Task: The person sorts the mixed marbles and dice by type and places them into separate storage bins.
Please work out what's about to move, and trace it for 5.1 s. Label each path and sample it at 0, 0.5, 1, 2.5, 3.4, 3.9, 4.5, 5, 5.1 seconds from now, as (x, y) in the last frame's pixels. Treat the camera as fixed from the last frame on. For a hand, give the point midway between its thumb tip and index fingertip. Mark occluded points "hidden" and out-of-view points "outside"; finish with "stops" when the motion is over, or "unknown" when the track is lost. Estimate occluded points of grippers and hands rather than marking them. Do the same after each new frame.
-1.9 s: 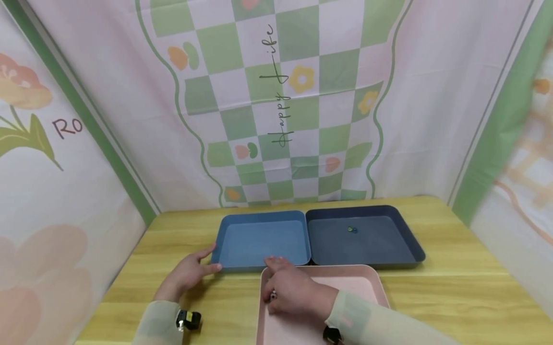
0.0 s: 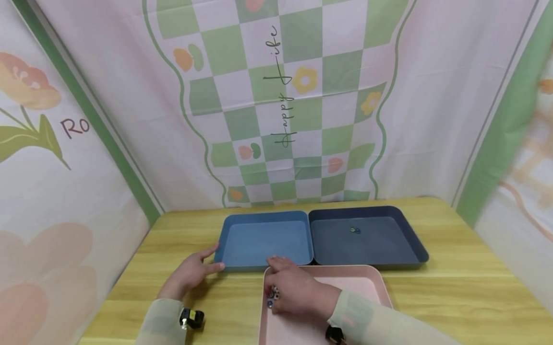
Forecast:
blue marble: (270, 304) (270, 304) (270, 309) (269, 305) (271, 282) (285, 258) (308, 235) (333, 214) (337, 211)
right hand: (281, 304) (280, 309) (282, 312) (279, 307) (285, 281) (299, 262) (321, 237) (345, 214) (348, 212)

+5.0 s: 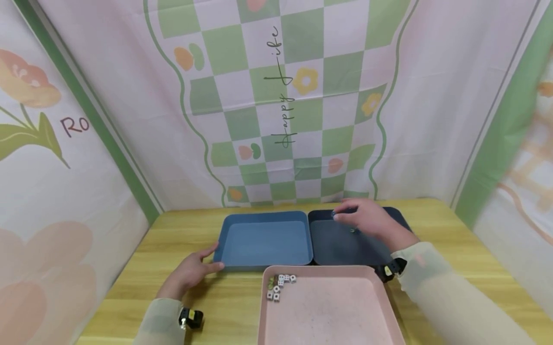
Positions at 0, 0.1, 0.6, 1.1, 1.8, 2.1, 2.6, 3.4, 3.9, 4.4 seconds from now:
blue marble: (333, 215) (337, 212) (346, 211) (347, 212) (350, 228) stops
right hand: (345, 215) (348, 213) (357, 211) (359, 211) (361, 209) (360, 205) (350, 205) (314, 226) (296, 249) (283, 271)

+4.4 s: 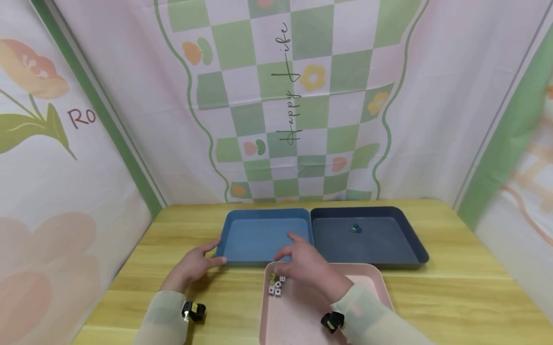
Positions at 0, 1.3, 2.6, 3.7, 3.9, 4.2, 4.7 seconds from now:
white die: (271, 290) (271, 290) (271, 290) (270, 290) (270, 290) (269, 285) (271, 268)
right hand: (286, 267) (281, 281) (282, 295) (280, 295) (280, 294) (280, 289) (282, 271)

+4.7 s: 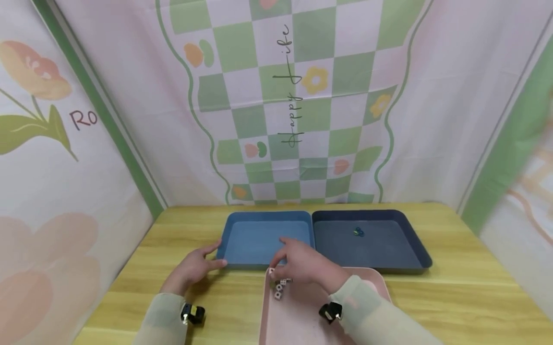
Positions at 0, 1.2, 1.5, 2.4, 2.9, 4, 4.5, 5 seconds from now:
white die: (271, 271) (283, 229) (284, 228) (291, 241) stops
right hand: (282, 274) (293, 231) (294, 229) (298, 217) (294, 220) (287, 269) (286, 284) (286, 293)

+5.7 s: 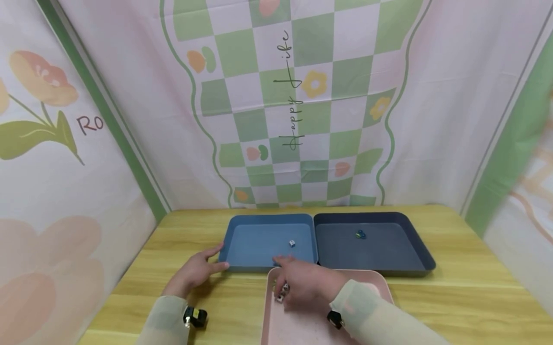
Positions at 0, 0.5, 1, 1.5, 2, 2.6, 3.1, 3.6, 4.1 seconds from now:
white die: (280, 298) (280, 298) (280, 298) (278, 299) (277, 292) (275, 283) (281, 241) (291, 228) (292, 227)
right hand: (291, 303) (291, 304) (290, 304) (291, 300) (290, 294) (285, 284) (291, 243) (301, 230) (302, 227)

